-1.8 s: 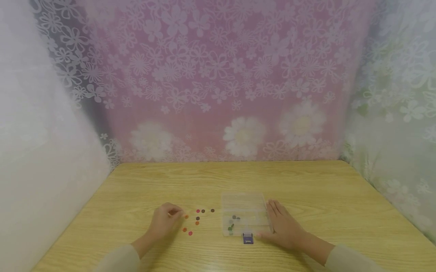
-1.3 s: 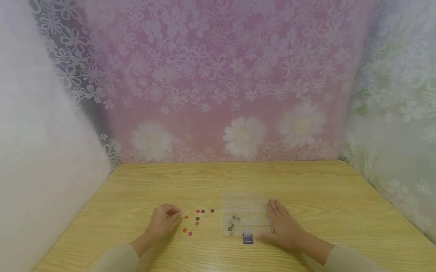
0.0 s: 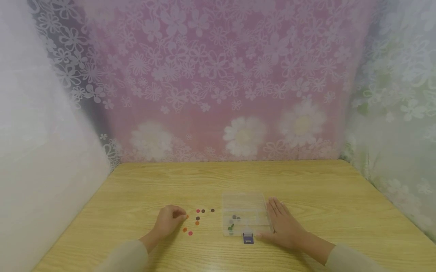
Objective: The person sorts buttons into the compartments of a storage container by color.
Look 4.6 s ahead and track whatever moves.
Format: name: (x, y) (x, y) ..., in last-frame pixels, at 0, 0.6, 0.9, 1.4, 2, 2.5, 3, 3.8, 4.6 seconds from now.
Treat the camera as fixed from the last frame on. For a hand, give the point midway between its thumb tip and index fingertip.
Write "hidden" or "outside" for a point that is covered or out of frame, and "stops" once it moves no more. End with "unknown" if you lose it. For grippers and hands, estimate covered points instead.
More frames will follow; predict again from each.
small orange button: (187, 217) (187, 217) (186, 217) (187, 215) (193, 215) (199, 214) (207, 215) (223, 215) (244, 218)
left hand: (191, 216) (191, 217) (190, 217) (190, 216) (198, 217) (204, 215) (212, 215) (227, 216) (249, 218)

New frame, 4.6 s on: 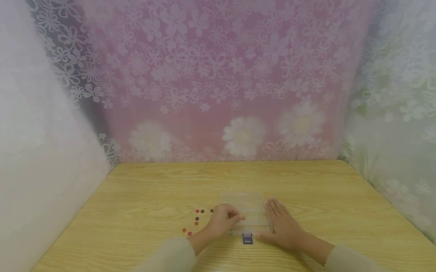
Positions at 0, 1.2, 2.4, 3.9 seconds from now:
small orange button: (243, 218) (256, 223) (252, 227) (252, 227)
left hand: (248, 218) (260, 224) (248, 216) (211, 212)

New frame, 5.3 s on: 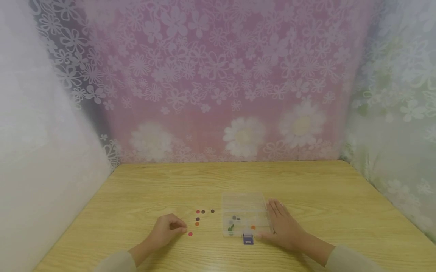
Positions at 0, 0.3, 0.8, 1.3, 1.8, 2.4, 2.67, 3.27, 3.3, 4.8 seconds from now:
small orange button: (185, 230) (185, 230) (185, 230) (185, 227) (188, 226) (199, 219) (205, 218) (215, 216) (216, 216) (241, 217)
left hand: (192, 228) (191, 229) (190, 229) (190, 227) (193, 224) (204, 219) (208, 217) (219, 216) (219, 216) (245, 216)

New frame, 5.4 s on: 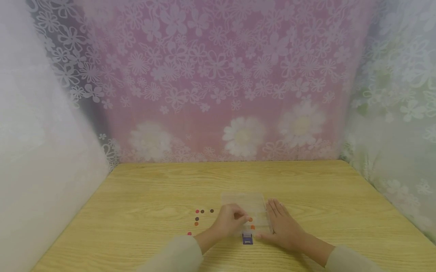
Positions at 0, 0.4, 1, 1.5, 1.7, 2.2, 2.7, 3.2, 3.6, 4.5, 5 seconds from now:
small orange button: (250, 219) (257, 222) (259, 224) (258, 227) stops
left hand: (254, 218) (261, 220) (262, 224) (263, 227) (263, 227) (262, 227) (261, 223) (252, 217) (245, 215) (225, 215) (217, 214)

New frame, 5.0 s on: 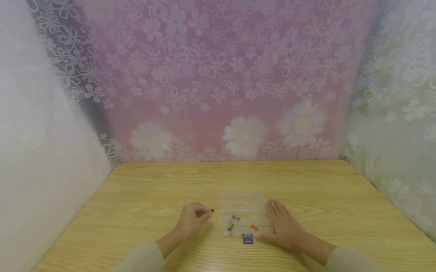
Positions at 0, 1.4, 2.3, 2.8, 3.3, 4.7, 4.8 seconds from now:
small orange button: (197, 223) (197, 223) (197, 223) (197, 223) (197, 222) (212, 215) (213, 215)
left hand: (217, 214) (203, 222) (202, 224) (202, 223) (201, 222) (215, 215) (217, 215)

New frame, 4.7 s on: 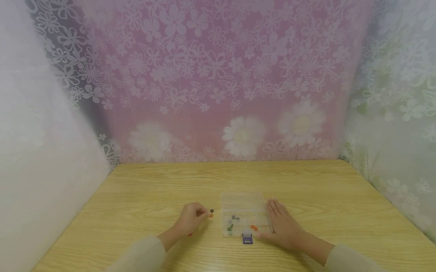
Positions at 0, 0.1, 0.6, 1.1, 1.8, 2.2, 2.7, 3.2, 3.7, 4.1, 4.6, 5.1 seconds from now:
small orange button: (211, 215) (212, 215) (221, 215) (230, 215) (242, 217) (248, 218) (256, 221) (262, 224) (263, 227) (261, 229) stops
left hand: (215, 215) (216, 215) (225, 215) (234, 215) (246, 217) (251, 218) (260, 220) (266, 223) (267, 228) (267, 228) (265, 223) (254, 218)

